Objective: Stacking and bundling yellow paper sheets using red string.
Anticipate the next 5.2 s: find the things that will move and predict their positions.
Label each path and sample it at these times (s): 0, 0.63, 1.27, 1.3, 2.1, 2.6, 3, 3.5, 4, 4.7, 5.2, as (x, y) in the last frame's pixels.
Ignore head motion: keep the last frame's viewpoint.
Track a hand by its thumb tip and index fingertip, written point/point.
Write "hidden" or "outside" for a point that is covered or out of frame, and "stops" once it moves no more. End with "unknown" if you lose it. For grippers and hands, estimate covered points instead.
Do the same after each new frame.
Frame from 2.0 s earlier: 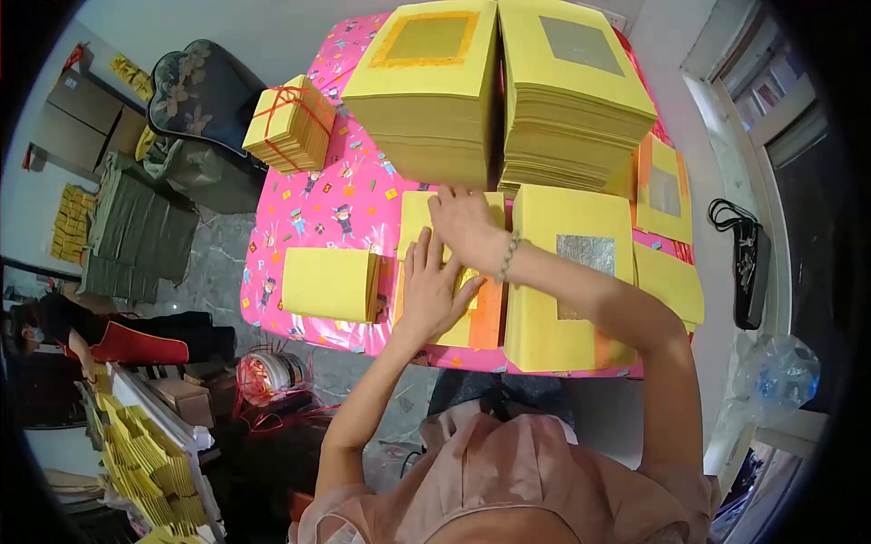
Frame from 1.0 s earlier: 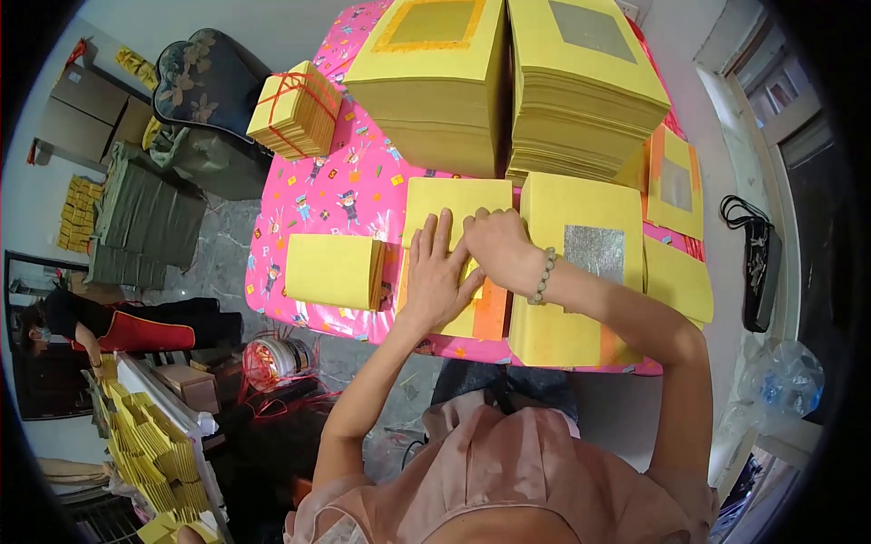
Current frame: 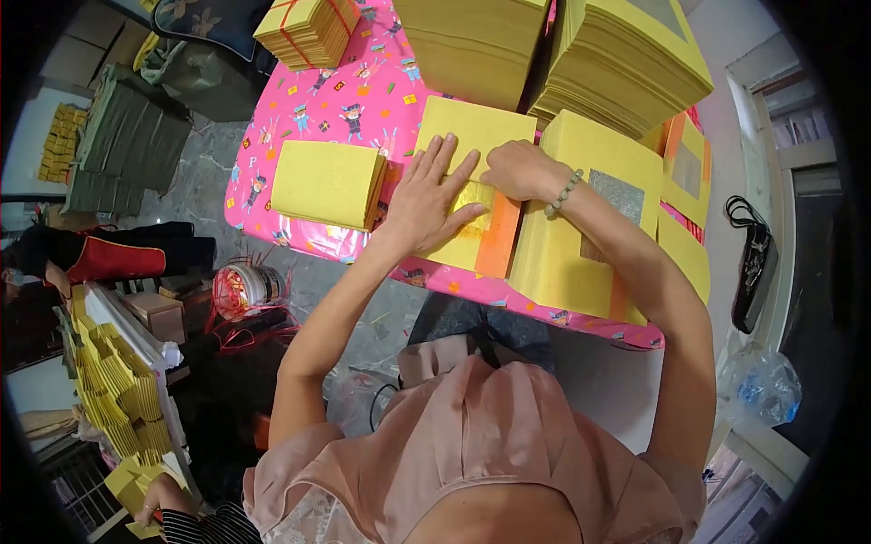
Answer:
yellow paper sheaf with gold foil: (474, 137) (473, 136) (470, 135) (469, 135) (439, 135) (315, 182) (324, 182) stops
yellow paper sheaf with gold foil: (479, 234) (479, 234) (479, 234) (479, 234) (479, 234) (479, 234) (479, 234) (479, 234) (479, 234) (461, 186) (463, 185)
right hand: (486, 181)/(507, 180) (489, 187)/(507, 180) (502, 187)/(511, 162) (501, 186)/(511, 161) (515, 172)/(522, 157) (525, 184)/(532, 175) (523, 183)/(531, 172) (491, 228)/(500, 209) (498, 260)/(493, 230) (495, 246)/(505, 235) (495, 246)/(504, 235)

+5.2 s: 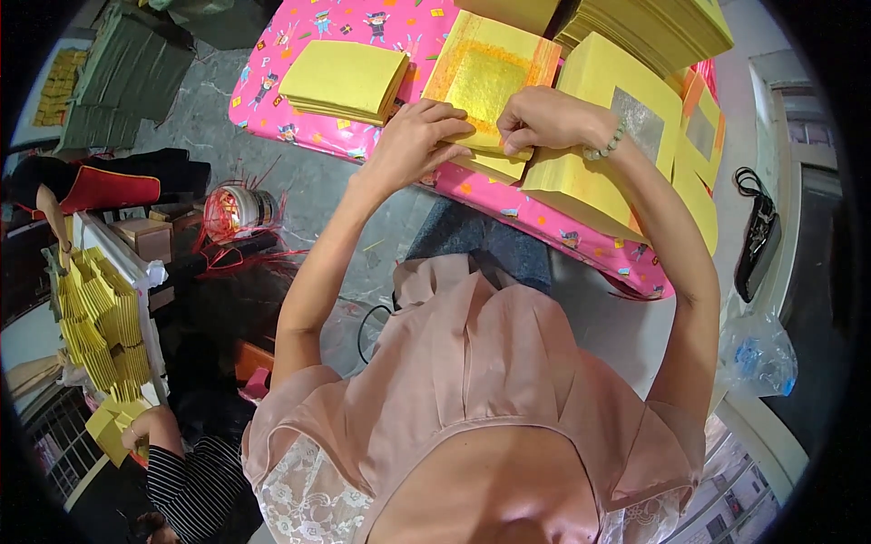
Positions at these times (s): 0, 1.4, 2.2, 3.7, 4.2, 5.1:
yellow paper sheaf with gold foil: (487, 86) (508, 32) (507, 37) (514, 47) (514, 52) (500, 50)
left hand: (465, 152)/(466, 129) (496, 119)/(509, 67) (517, 115)/(515, 64) (506, 111)/(497, 72) (488, 102)/(486, 54) (479, 104)/(482, 62)
right hand: (512, 150)/(523, 142) (534, 41)/(542, 38) (514, 43)/(513, 40) (506, 105)/(509, 90) (508, 81)/(504, 71) (509, 86)/(515, 77)

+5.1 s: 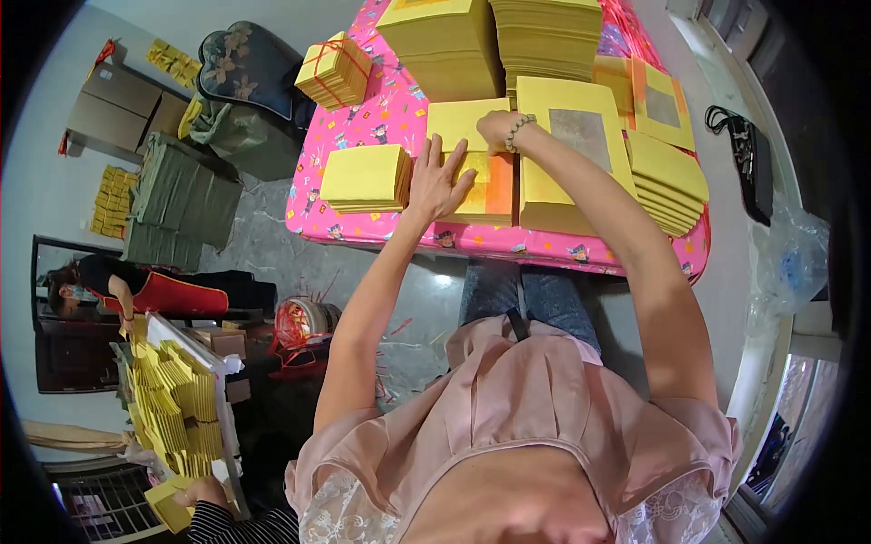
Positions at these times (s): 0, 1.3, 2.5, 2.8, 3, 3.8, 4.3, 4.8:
yellow paper sheaf with gold foil: (467, 125) (465, 124) (357, 177) stops
left hand: (472, 173)/(463, 140) (469, 169)/(456, 139) (350, 194)/(341, 190) (353, 193)/(348, 192) (356, 192)/(347, 193) (360, 198)/(340, 180) (379, 195)/(363, 179) (376, 179)/(356, 164)
right hand: (493, 152)/(496, 143) (493, 156)/(488, 127) (497, 153)/(506, 145) (499, 157)/(506, 149) (499, 158)/(506, 150) (501, 162)/(510, 155) (516, 218)/(511, 192) (518, 218)/(510, 192)

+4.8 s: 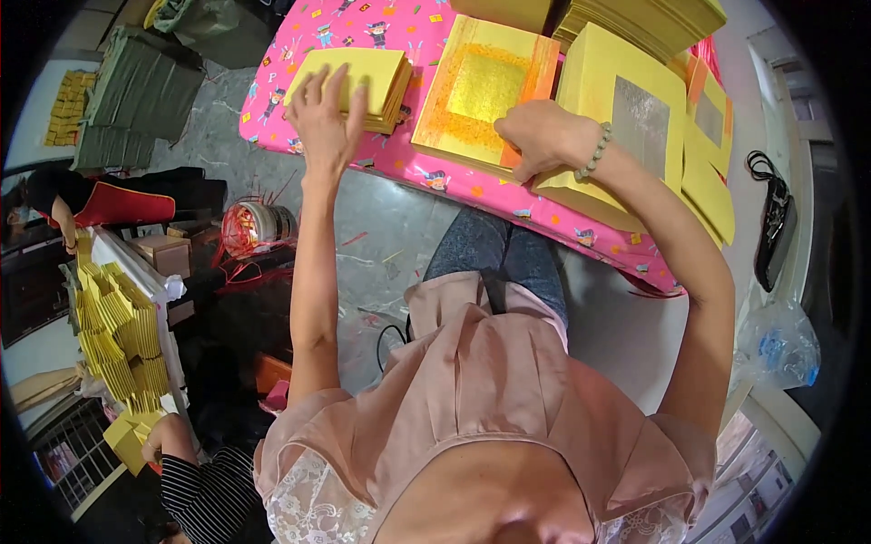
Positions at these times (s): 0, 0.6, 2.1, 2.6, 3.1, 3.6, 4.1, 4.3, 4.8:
yellow paper sheaf with gold foil: (486, 90) (490, 88) (488, 89) (489, 89) (489, 86) (489, 83) (498, 65) stops
left hand: (360, 89)/(337, 66) (467, 158)/(468, 137) (469, 149)/(468, 137) (471, 149)/(466, 138) (471, 146)/(467, 136) (469, 146)/(467, 128) (476, 107)/(484, 54) (495, 115)/(498, 57) (517, 110)/(515, 61)
right hand: (527, 175)/(525, 142) (529, 173)/(534, 152) (526, 178)/(535, 151) (527, 178)/(534, 151) (509, 169)/(516, 138) (510, 156)/(509, 136) (517, 92)/(524, 76) (522, 49)/(536, 38) (517, 44)/(523, 37)

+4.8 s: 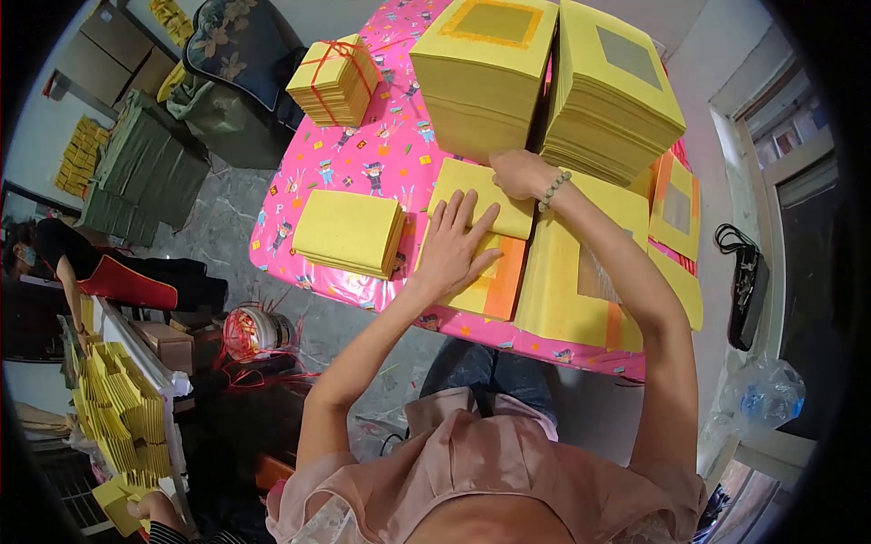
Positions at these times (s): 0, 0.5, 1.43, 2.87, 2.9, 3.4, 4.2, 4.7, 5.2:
yellow paper sheaf with gold foil: (483, 199) (482, 198) (486, 194) (484, 201) (484, 200) (482, 205) (476, 202) (473, 189) (336, 227)
left hand: (499, 252)/(496, 205) (498, 249)/(495, 207) (497, 251)/(487, 219) (479, 259)/(468, 210) (479, 260)/(468, 211) (467, 249)/(461, 214) (471, 214)/(460, 221) (470, 202)/(459, 197) (325, 234)/(309, 229)
right hand: (498, 181)/(503, 171) (493, 184)/(491, 170) (512, 246)/(484, 237) (516, 231)/(513, 230) (516, 231)/(512, 229) (498, 235)/(503, 210) (497, 227)/(501, 206) (498, 225)/(506, 203) (508, 233)/(516, 221)

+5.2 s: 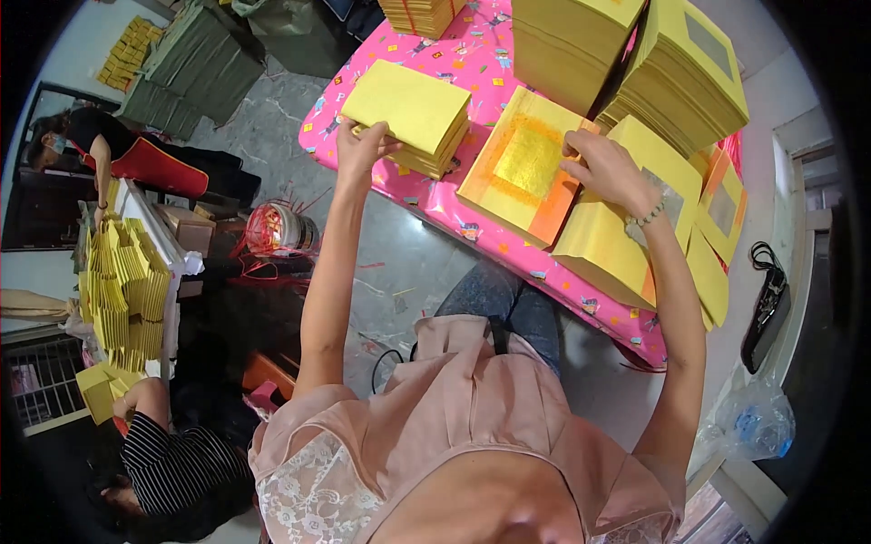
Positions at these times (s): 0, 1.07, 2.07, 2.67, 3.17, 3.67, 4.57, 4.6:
yellow paper sheaf with gold foil: (406, 105) (406, 121) (412, 125) stops
left hand: (385, 122)/(369, 117) (389, 135)/(351, 128) (403, 137)/(400, 114) (423, 143)/(408, 116) (421, 133)/(405, 104) (499, 219)/(505, 200) stops
right hand: (567, 164)/(576, 155) (567, 167)/(576, 159) (568, 165)/(576, 161) (564, 174)/(574, 167) (540, 243)/(549, 213) (547, 229)/(553, 215) (547, 218)/(549, 211) (546, 218)/(548, 211)

